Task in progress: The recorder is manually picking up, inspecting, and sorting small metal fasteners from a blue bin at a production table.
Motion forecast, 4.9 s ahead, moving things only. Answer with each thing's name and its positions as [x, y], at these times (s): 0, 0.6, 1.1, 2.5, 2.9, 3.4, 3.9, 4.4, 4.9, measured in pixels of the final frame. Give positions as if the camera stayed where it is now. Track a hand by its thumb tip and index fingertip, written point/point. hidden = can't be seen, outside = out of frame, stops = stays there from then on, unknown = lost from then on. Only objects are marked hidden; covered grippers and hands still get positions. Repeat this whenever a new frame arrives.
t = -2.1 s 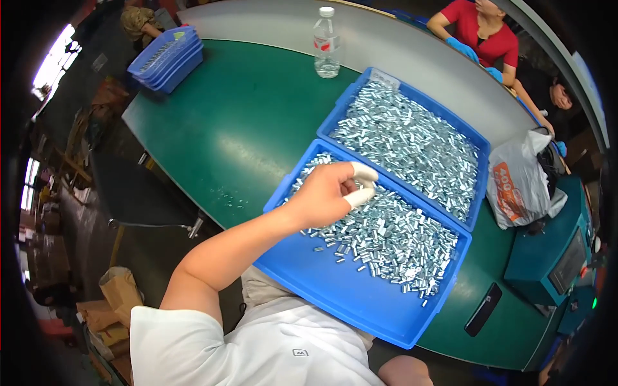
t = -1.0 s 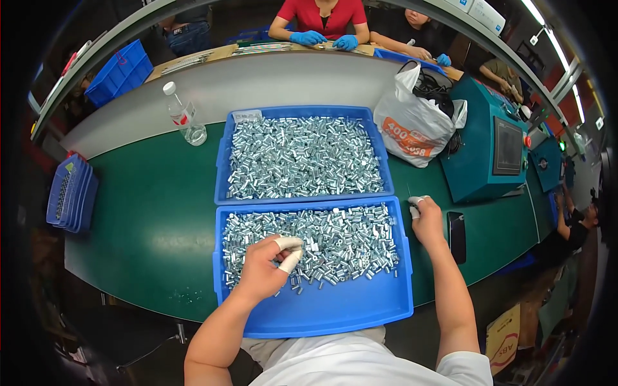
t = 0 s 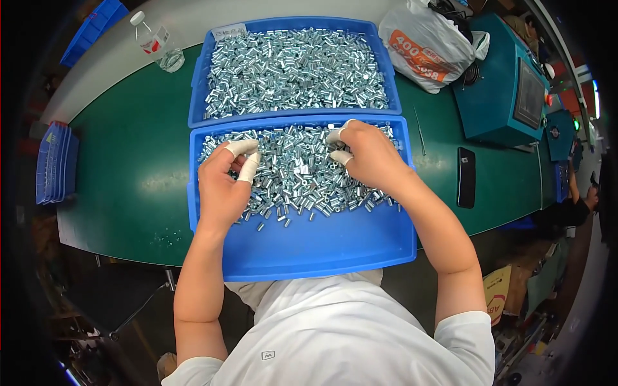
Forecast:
pair of silver metal fasteners: hidden hidden hidden hidden [285, 175] [285, 171] [302, 177] [304, 191] [311, 211]
pair of silver metal fasteners: hidden hidden [341, 144] [327, 135] [337, 142] [332, 145] [313, 176] [317, 190] [324, 209]
left hand: [256, 155]/[256, 143] [270, 167]/[273, 153] [267, 170]/[267, 163] [266, 181]/[275, 170] [281, 178]/[282, 169] [282, 175]/[281, 168] [300, 182]/[300, 171] [304, 199]/[304, 185] [311, 218]/[312, 203]
right hand: [338, 150]/[334, 139] [335, 154]/[333, 145] [341, 151]/[339, 142] [327, 139]/[322, 133] [339, 147]/[335, 139] [347, 149]/[332, 143] [320, 176]/[313, 168] [319, 192]/[312, 184] [325, 215]/[320, 203]

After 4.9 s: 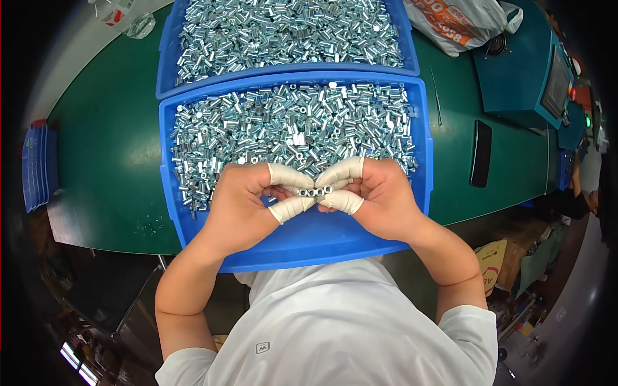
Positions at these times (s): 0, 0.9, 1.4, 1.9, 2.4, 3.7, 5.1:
pair of silver metal fasteners: [307, 193] [309, 220] [311, 222] [312, 222] [314, 220] [312, 215] [310, 205]
pair of silver metal fasteners: [323, 191] [327, 220] [329, 220] [329, 220] [332, 217] [330, 213] [327, 201]
left hand: [307, 202]/[308, 184] [307, 224]/[305, 206] [308, 229]/[306, 208] [307, 227]/[308, 207] [309, 226]/[308, 205] [312, 222]/[308, 209] [311, 221]/[307, 204]
right hand: [325, 198]/[318, 183] [325, 230]/[323, 211] [325, 233]/[323, 212] [326, 228]/[326, 210] [326, 226]/[326, 208] [327, 228]/[327, 207] [325, 214]/[321, 200]

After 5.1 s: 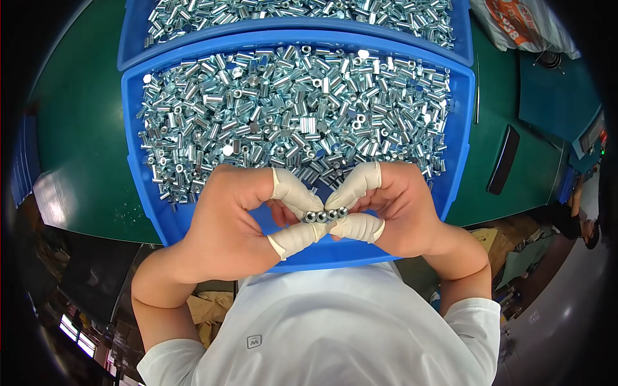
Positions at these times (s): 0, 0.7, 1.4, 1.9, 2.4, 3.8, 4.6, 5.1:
pair of silver metal fasteners: [316, 216] [316, 215] [316, 213] [317, 209] [311, 195] hidden hidden hidden
pair of silver metal fasteners: [338, 213] [339, 212] [339, 210] [338, 205] [340, 186] hidden hidden hidden
left hand: [316, 234]/[313, 216] [315, 229]/[314, 215] [316, 225]/[314, 210] [317, 218]/[315, 202] [314, 203]/[312, 188] [227, 55]/[229, 23] [260, 121]/[272, 99] [253, 127]/[274, 104]
right hand: [335, 229]/[331, 212] [332, 230]/[332, 206] [332, 228]/[332, 204] [332, 221]/[329, 198] [335, 200]/[335, 180] [390, 92]/[390, 66] [333, 116]/[328, 96] [346, 102]/[339, 84]

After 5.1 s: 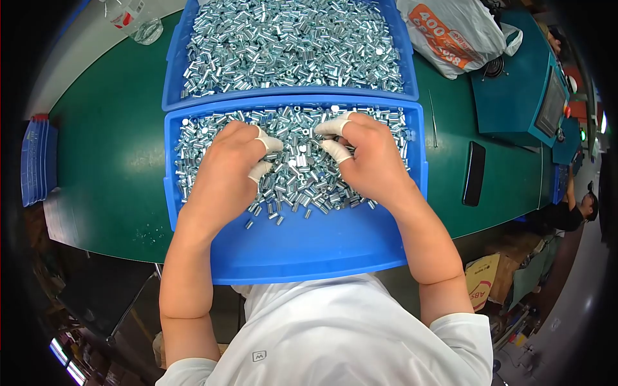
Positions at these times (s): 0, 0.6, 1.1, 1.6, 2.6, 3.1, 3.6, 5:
pair of silver metal fasteners: hidden hidden hidden hidden [270, 152] [282, 155] [298, 186] [307, 230]
pair of silver metal fasteners: hidden hidden hidden [316, 151] [318, 154] [318, 155] [314, 186] [324, 229]
left hand: [262, 164]/[278, 146] [270, 163]/[281, 145] [262, 162]/[276, 144] [256, 166]/[261, 156] [268, 159]/[273, 139] [276, 160]/[282, 146] [298, 196]/[299, 179] [307, 237]/[297, 223]
right hand: [327, 144]/[321, 130] [318, 157]/[314, 145] [313, 160]/[310, 148] [318, 155]/[317, 147] [316, 161]/[316, 147] [317, 165]/[314, 152] [311, 197]/[307, 181] [317, 242]/[317, 225]

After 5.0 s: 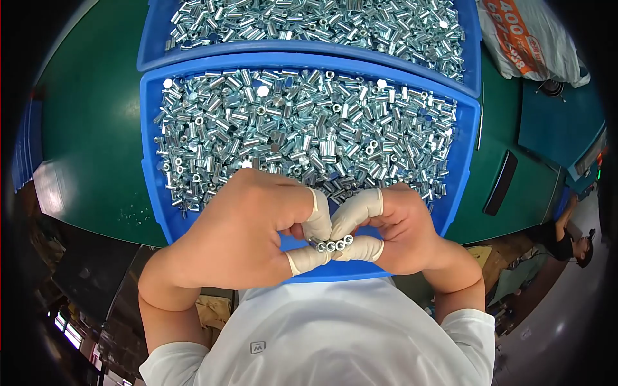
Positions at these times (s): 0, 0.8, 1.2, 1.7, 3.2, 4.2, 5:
pair of silver metal fasteners: [325, 246] [324, 245] [325, 242] [327, 234] [324, 222] [324, 215] [299, 114]
pair of silver metal fasteners: [344, 242] [344, 244] [344, 240] [348, 233] [344, 221] [346, 214] [375, 110]
left hand: [324, 252]/[314, 237] [325, 252]/[316, 236] [326, 247]/[316, 234] [331, 244]/[317, 231] [327, 238]/[318, 221] [330, 232]/[316, 212] [310, 124]/[304, 104]
right hand: [334, 258]/[335, 235] [335, 253]/[340, 234] [336, 255]/[341, 230] [339, 253]/[339, 226] [337, 240]/[336, 214] [338, 230]/[339, 209] [367, 122]/[370, 103]

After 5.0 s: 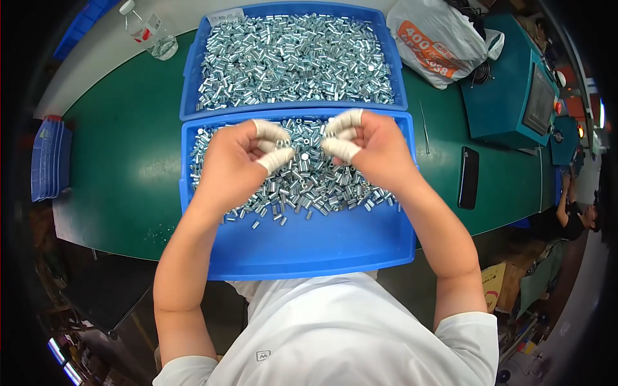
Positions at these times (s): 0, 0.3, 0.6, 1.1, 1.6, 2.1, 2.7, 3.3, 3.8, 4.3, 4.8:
small bunch of silver metal fasteners: hidden hidden hidden hidden hidden hidden [331, 161] [326, 178] [295, 189] [303, 189] [323, 193]
left hand: [290, 149]/[285, 138] [250, 93]/[251, 74] [260, 139]/[261, 121] [291, 187]/[297, 171] [281, 174]/[279, 163] [279, 182]/[282, 174] [282, 185]/[282, 172] [272, 187]/[281, 177] [272, 182]/[278, 175] [268, 192]/[274, 190] [272, 193]/[277, 193]
right hand: [325, 143]/[326, 132] [330, 95]/[331, 74] [344, 147]/[340, 134] [335, 179]/[328, 157] [335, 172]/[326, 162] [334, 169]/[329, 162] [332, 165]/[331, 157] [321, 184]/[323, 174] [313, 189]/[307, 186] [319, 187]/[310, 182] [320, 202]/[319, 192]

